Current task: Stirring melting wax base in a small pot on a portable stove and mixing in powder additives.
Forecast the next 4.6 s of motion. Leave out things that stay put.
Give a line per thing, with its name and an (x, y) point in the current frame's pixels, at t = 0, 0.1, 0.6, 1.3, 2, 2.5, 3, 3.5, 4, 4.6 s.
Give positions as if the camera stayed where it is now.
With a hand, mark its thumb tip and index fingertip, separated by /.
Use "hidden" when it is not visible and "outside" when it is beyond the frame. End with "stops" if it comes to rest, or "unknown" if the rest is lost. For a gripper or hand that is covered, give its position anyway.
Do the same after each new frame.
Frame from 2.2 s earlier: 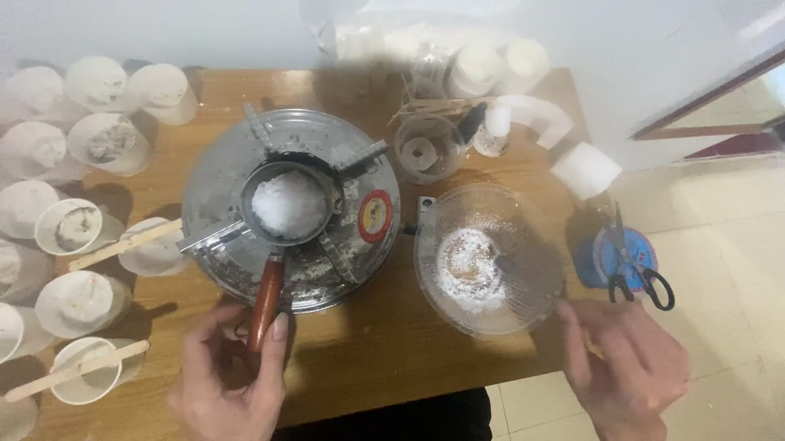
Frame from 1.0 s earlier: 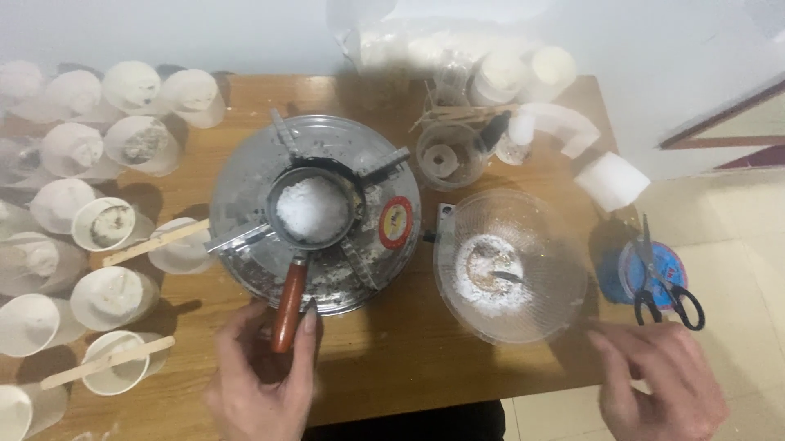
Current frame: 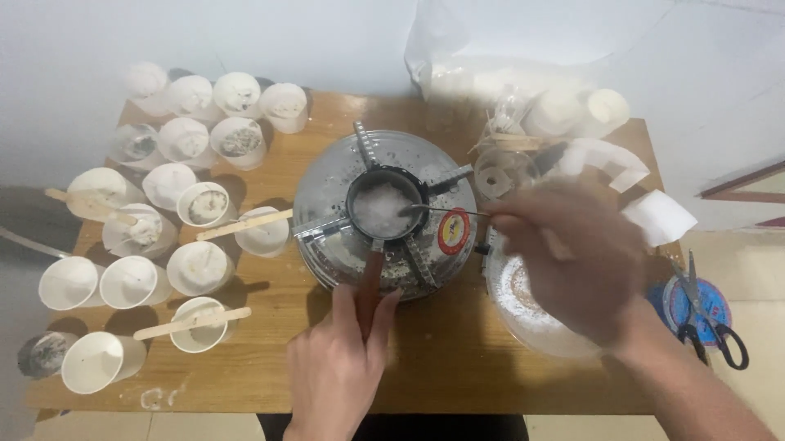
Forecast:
small metal pot with wooden handle: (384, 212) (384, 212) (389, 210) (389, 213) (385, 210) (384, 210) (387, 207) (379, 185) stops
small metal spoon: (444, 211) (423, 209) (409, 213) (411, 215) (416, 211) (421, 207) (437, 190) (453, 165) stops
clear plastic bowl with white powder: (552, 289) (552, 289) (552, 289) (552, 289) (552, 289) (552, 289) (552, 289) (558, 285) (579, 259) (586, 264)
left hand: (390, 301)/(362, 302) (383, 298)/(361, 316) (366, 291)/(341, 308) (364, 285)/(337, 307) (357, 281)/(337, 313) (355, 283)/(338, 310) (349, 277)/(331, 309) (336, 255)/(321, 290) stops
right hand: (498, 211)/(493, 215) (461, 213)/(456, 208) (437, 217)/(436, 209) (432, 207)/(435, 205) (427, 225)/(431, 217) (439, 218)/(439, 209) (455, 173)/(456, 176) (478, 338)/(513, 306) (519, 313)/(554, 311) (457, 286)/(486, 240)

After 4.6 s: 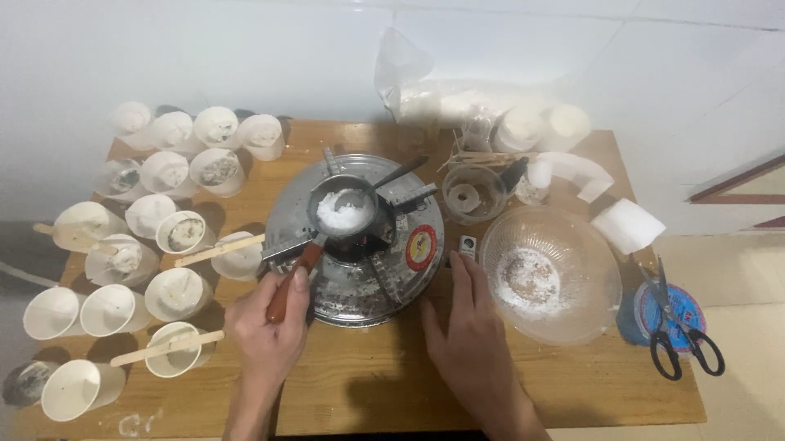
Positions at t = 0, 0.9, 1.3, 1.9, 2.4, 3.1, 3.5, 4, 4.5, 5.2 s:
small metal pot with wooden handle: (343, 209) (348, 210) (352, 220) stops
small metal spoon: (385, 179) (385, 179) (385, 179) (385, 179) (357, 202) (324, 181) (347, 193) (360, 213) (363, 214) (368, 211)
black stove control knob: (450, 263) (446, 281) stops
left hand: (301, 277)/(292, 308) (305, 274)/(298, 304) (311, 284)/(301, 315) (314, 286)/(305, 312) (319, 289)/(309, 306) (319, 286)/(297, 315) (319, 287)/(293, 319) (311, 290)/(297, 316) (305, 295)/(294, 316) (289, 293)/(302, 329)
right hand: (426, 301)/(451, 254) (425, 301)/(444, 273) (428, 316)/(459, 271) (424, 216)/(449, 179) (393, 200)/(389, 193) (365, 187)/(372, 189) (399, 214)/(388, 211) (414, 226)/(406, 222) (418, 228)/(411, 222) (420, 225)/(415, 220)

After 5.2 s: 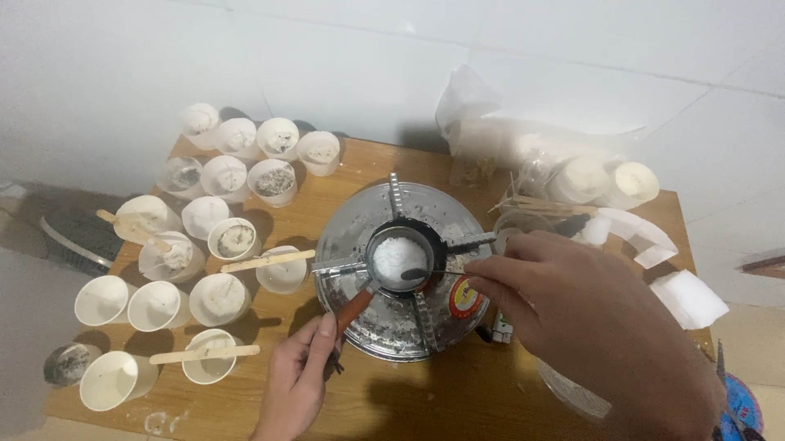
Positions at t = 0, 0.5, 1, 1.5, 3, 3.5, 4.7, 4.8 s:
small metal spoon: (439, 272) (436, 265) (428, 252) (426, 252) (416, 254) (405, 254) (406, 257) (412, 246)
right hand: (479, 282)/(471, 272) (478, 274)/(458, 266) (450, 255)/(453, 257) (466, 258)/(453, 261) (459, 265)/(439, 264) (454, 271)/(409, 257) (450, 278)/(420, 271) (452, 262)/(430, 256)

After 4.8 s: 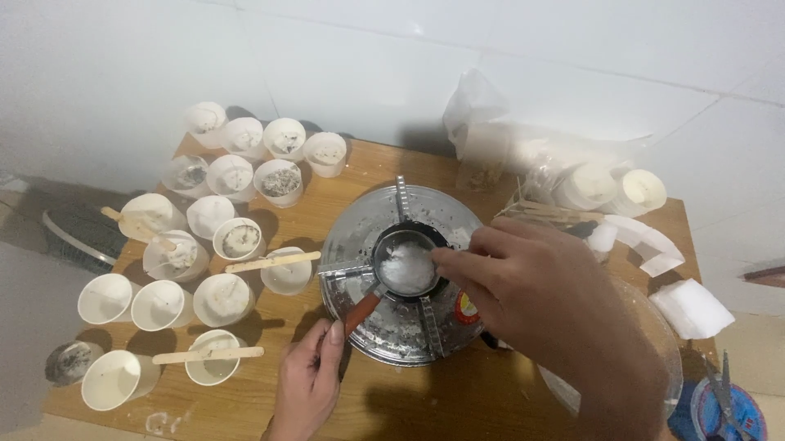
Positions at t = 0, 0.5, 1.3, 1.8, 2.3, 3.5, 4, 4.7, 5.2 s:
small metal spoon: (421, 251) (415, 256) (412, 271) (428, 291) (424, 261) (427, 271) (417, 278) (430, 261) (433, 268)
right hand: (462, 269)/(440, 262) (460, 276)/(430, 268) (481, 291)/(433, 290) (492, 310)/(456, 305) (455, 273)/(449, 268) (469, 281)/(449, 276) (454, 293)/(436, 278) (463, 273)/(455, 269) (463, 278)/(456, 274)

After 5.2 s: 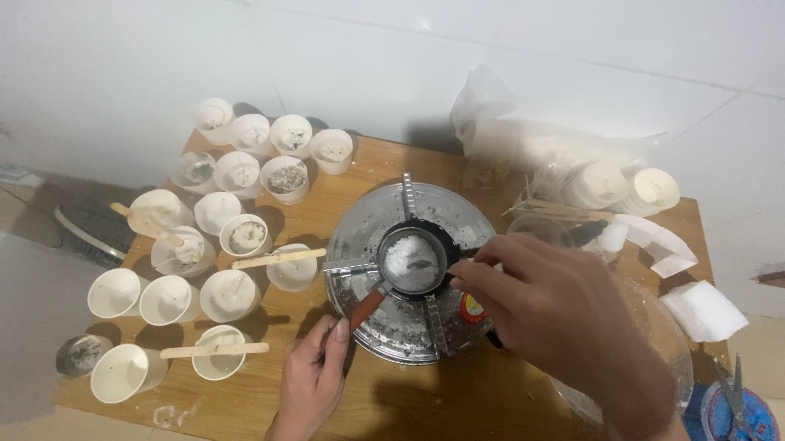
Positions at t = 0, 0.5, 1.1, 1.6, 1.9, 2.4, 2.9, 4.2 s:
small metal spoon: (438, 267) (437, 249) (431, 262) (432, 255) (428, 257) (421, 259) (414, 259) (421, 259)
right hand: (468, 277)/(461, 273) (470, 261)/(462, 262) (479, 280)/(455, 275) (480, 274)/(452, 267) (473, 272)/(442, 266) (468, 276)/(437, 273) (453, 275)/(430, 271) (471, 290)/(433, 273)

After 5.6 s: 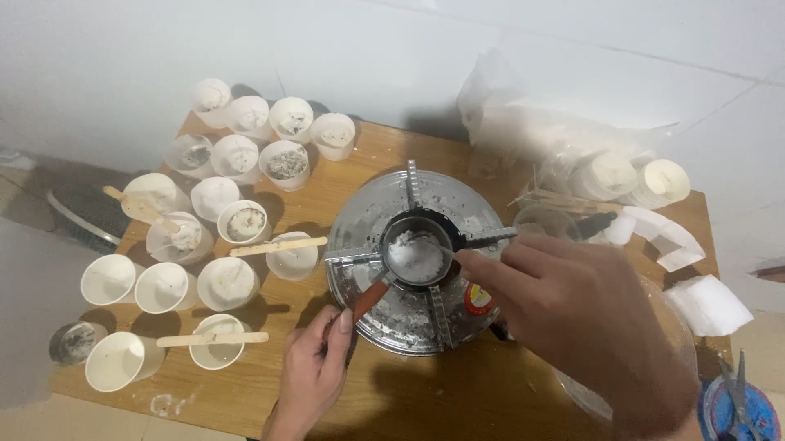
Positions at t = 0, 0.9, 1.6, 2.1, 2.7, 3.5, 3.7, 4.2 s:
small metal spoon: (439, 246) (443, 258) (435, 265) (439, 268) (443, 268) (445, 263) (446, 261) (436, 250)
right hand: (515, 264)/(472, 268) (505, 282)/(472, 276) (507, 287)/(461, 281) (507, 289)/(467, 286) (508, 288)/(473, 283) (508, 273)/(475, 276) (470, 268)/(477, 268) (492, 267)/(463, 267)

